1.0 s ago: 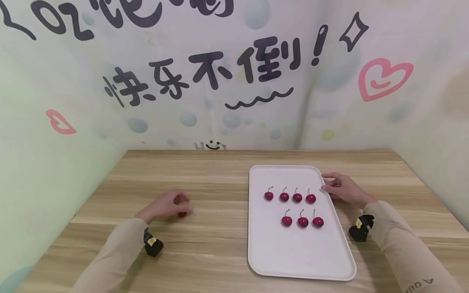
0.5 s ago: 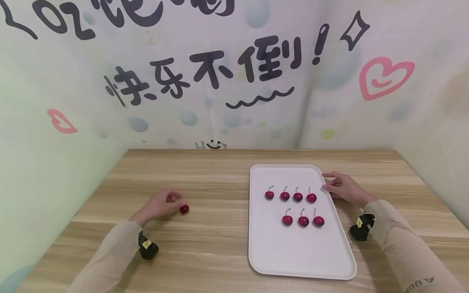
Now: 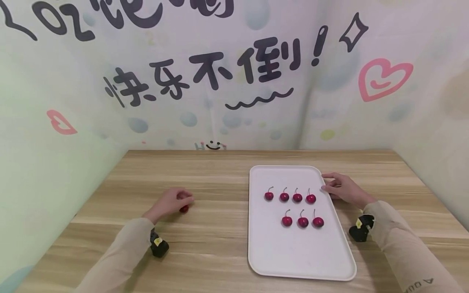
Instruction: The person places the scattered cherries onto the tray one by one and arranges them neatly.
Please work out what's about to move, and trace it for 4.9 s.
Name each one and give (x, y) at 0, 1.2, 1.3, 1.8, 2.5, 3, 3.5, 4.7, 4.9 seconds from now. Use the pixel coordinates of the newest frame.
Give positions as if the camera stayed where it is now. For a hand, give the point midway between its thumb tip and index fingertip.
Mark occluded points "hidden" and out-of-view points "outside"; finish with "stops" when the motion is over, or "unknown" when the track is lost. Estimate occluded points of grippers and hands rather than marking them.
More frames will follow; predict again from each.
red cherry with stem: (184, 208) (186, 199) (185, 199) (186, 200) (186, 201) (191, 208) (211, 209) (269, 219) (270, 219)
left hand: (192, 197) (197, 201) (196, 202) (196, 203) (195, 206) (203, 202) (221, 202) (272, 207) (272, 207)

